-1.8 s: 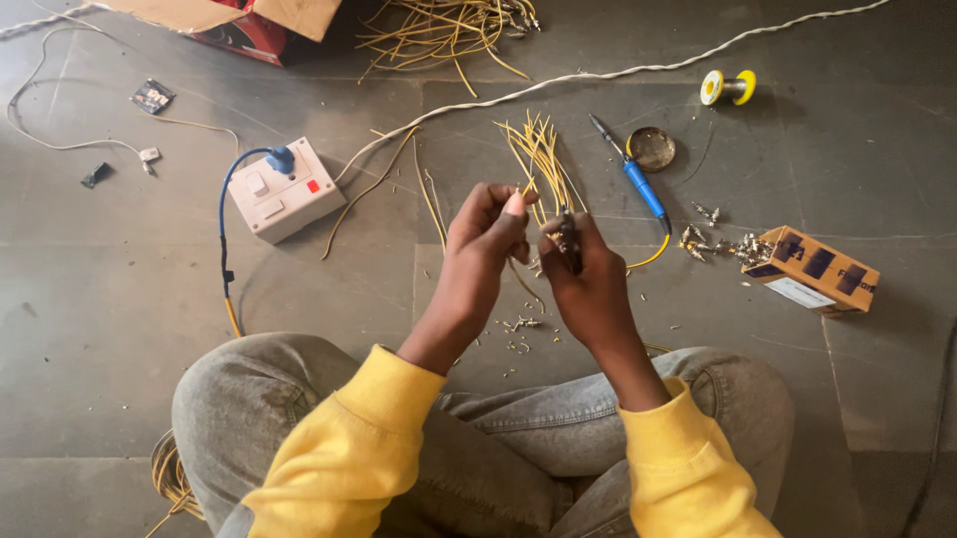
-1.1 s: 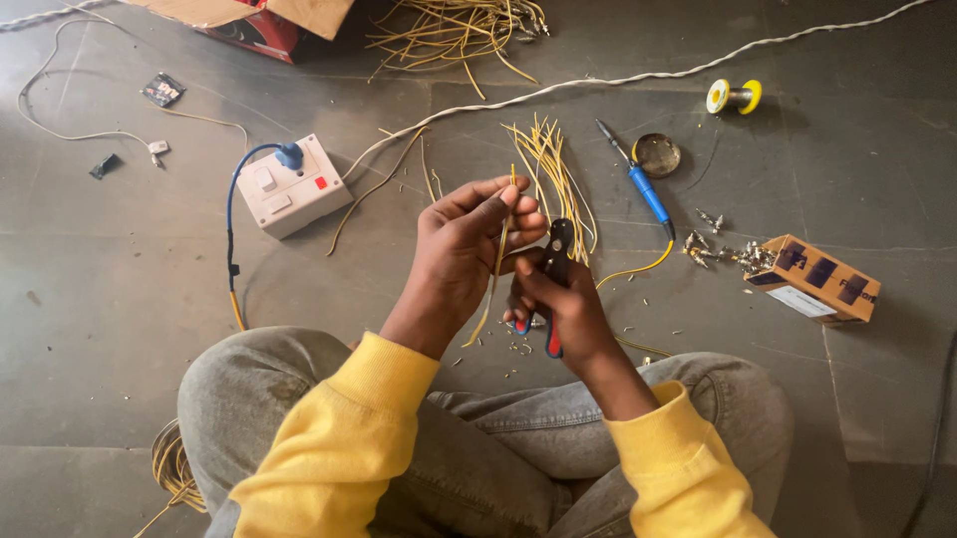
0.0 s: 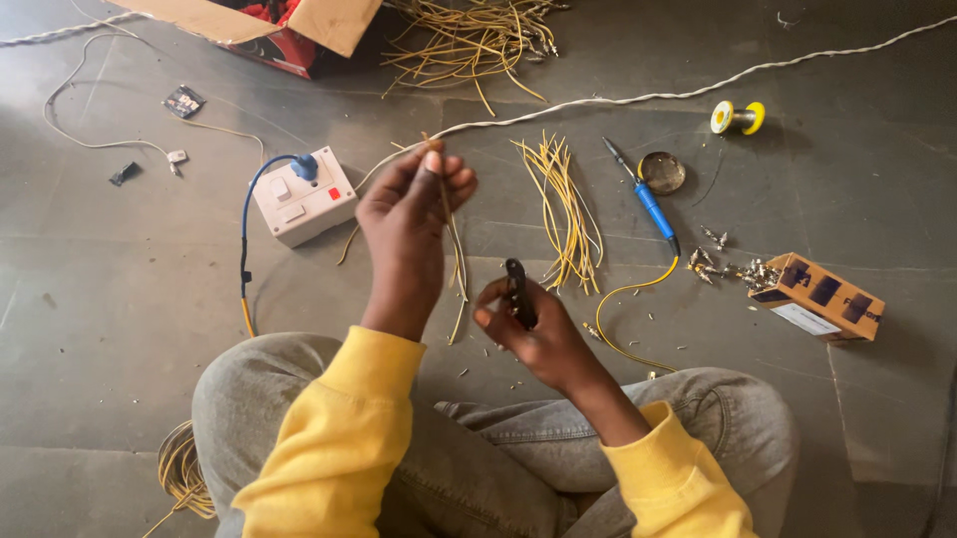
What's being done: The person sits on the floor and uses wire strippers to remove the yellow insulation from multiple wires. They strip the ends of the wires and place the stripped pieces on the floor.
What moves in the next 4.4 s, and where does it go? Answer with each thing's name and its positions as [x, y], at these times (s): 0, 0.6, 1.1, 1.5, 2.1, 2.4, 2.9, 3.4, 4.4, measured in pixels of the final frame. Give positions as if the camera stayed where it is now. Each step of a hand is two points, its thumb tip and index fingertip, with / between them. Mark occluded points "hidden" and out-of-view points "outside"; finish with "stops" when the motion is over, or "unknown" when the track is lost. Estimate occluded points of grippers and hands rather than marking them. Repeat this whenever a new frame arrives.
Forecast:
black and red wire strippers: [520, 297] [569, 278] [611, 256] [559, 301] [589, 386] [594, 379] [560, 367] [546, 369] [566, 384]
short yellow wire: [452, 221] [531, 215] hidden hidden hidden hidden hidden hidden hidden
short yellow wire: [457, 213] [457, 213] [435, 276] outside hidden hidden outside outside outside
left hand: [429, 161]/[439, 147] [467, 225]/[464, 238] [454, 274]/[449, 274] [492, 264]/[490, 262] [520, 331]/[508, 316] [545, 343]/[536, 340] [536, 328]/[539, 340] [542, 340]/[540, 347] [549, 339]/[547, 342]
right hand: [479, 318]/[482, 308] [538, 268]/[544, 271] [586, 252]/[583, 247] [536, 307]/[545, 290] [555, 382]/[544, 378] [554, 374]/[552, 371] [539, 373]/[536, 354] [524, 385]/[514, 348] [548, 380]/[565, 375]

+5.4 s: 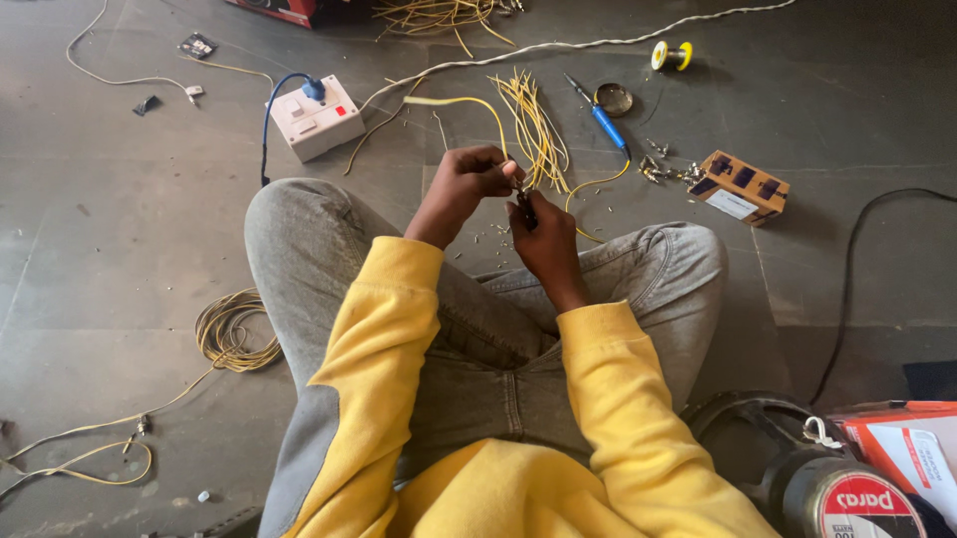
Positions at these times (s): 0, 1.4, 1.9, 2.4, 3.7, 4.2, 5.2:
black and red wire strippers: [526, 211] [524, 209] [525, 212] [525, 212] [523, 210] [526, 206] [550, 203]
short yellow wire: [480, 100] [493, 112] [465, 124] [468, 121] [459, 133] [453, 150] [452, 163]

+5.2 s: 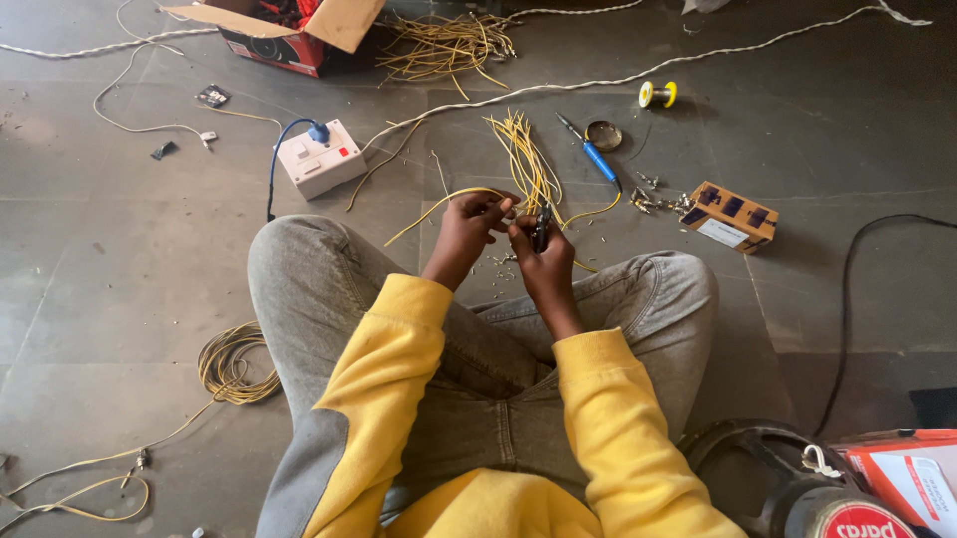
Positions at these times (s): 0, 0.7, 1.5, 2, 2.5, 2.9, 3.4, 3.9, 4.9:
black and red wire strippers: [541, 233] [548, 232] [522, 236] [519, 237] [522, 245] [521, 244] [525, 235] [522, 236] [522, 243]
short yellow wire: [447, 197] [489, 229] [501, 224] [493, 222] [501, 221] [501, 222] [493, 224] [501, 218] [501, 219]
left hand: [508, 201]/[512, 203] [498, 214]/[503, 211] [507, 223]/[507, 221] [503, 224]/[509, 220] [521, 232]/[497, 223] [524, 226]/[500, 223] [509, 215]/[509, 215] [508, 221]/[509, 215] [523, 225]/[500, 220]

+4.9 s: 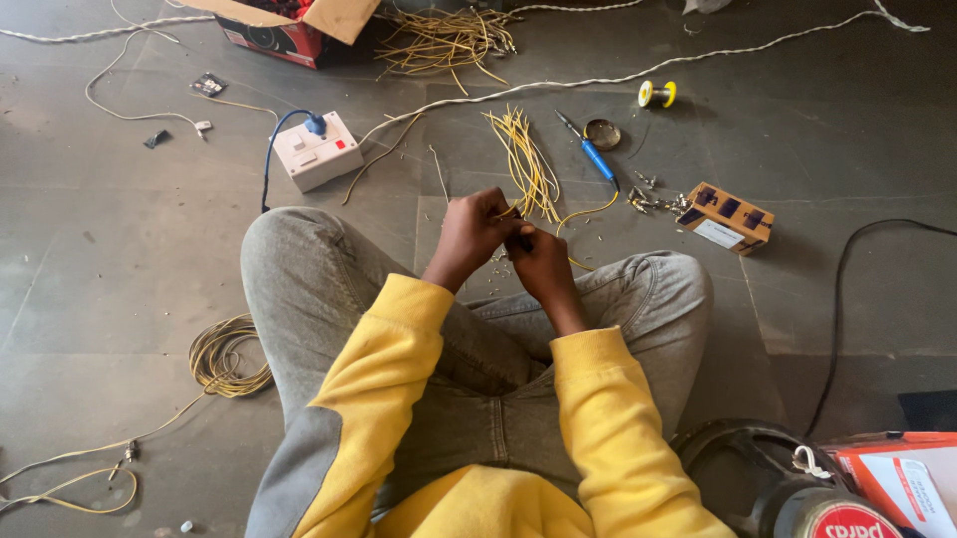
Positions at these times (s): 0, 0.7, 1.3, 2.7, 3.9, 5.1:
left hand: [524, 222]/[500, 216] [512, 202]/[508, 206] [514, 208]/[510, 206] stops
right hand: [508, 231]/[510, 236] [507, 226]/[507, 228] [508, 225]/[516, 231] [506, 227]/[514, 232] [505, 229]/[514, 232] [497, 233]/[511, 260]

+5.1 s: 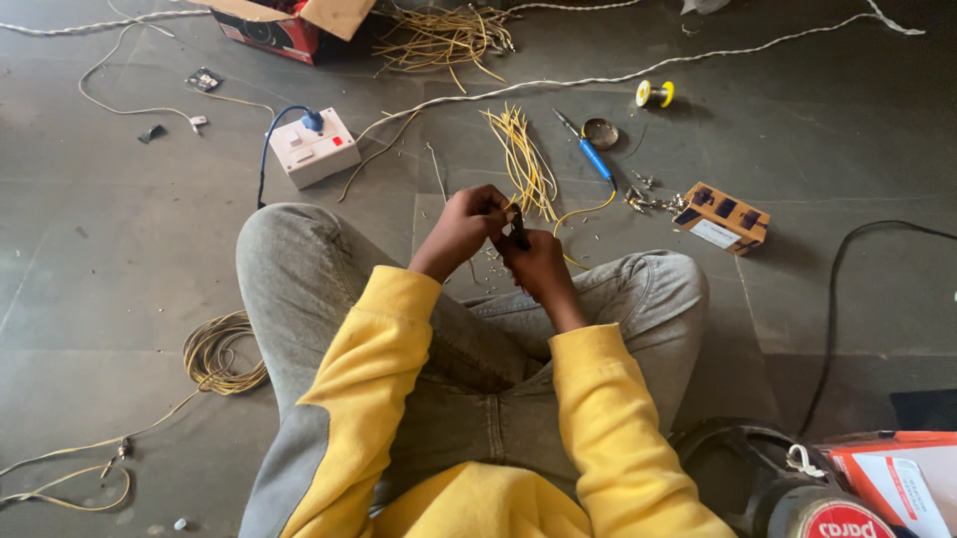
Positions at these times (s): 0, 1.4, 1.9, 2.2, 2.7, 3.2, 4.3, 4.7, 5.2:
black and red wire strippers: [516, 232] [520, 234] [520, 231] [522, 233] [518, 234] [519, 240] [551, 240] [526, 259] [527, 257]
right hand: [495, 233]/[510, 261] [506, 234]/[519, 236] [515, 235]/[523, 233] [517, 235]/[521, 228] [506, 232]/[518, 235] [507, 241]/[520, 246] [532, 248]/[540, 252] [519, 256]/[532, 217] [524, 256]/[519, 238]

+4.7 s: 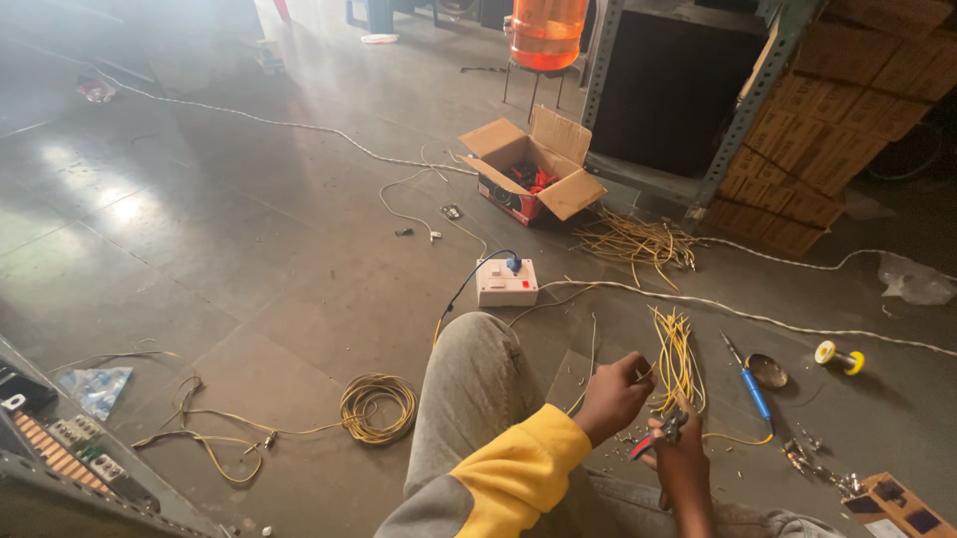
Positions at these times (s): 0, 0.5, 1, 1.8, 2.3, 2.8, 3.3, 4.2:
black and red wire strippers: [664, 435] [659, 431] [641, 434] [639, 432] [654, 424] [706, 417] [697, 413] [695, 411]
short yellow wire: [644, 378] [649, 379] [654, 398] [647, 351] [651, 359] [658, 375] [654, 386] [654, 396]
left hand: [656, 377]/[645, 377] [660, 388]/[650, 381] [656, 425]/[658, 415] [647, 348]/[663, 361] [655, 361]/[661, 353] [664, 381]/[666, 371] [655, 384]/[659, 384] [653, 398]/[654, 392]
right hand: [657, 429]/[682, 396] [657, 430]/[656, 410] [637, 437]/[636, 424] [634, 438]/[638, 436] [645, 417]/[650, 409] [680, 392]/[678, 386] [681, 396]/[676, 395] [666, 396]/[666, 391]

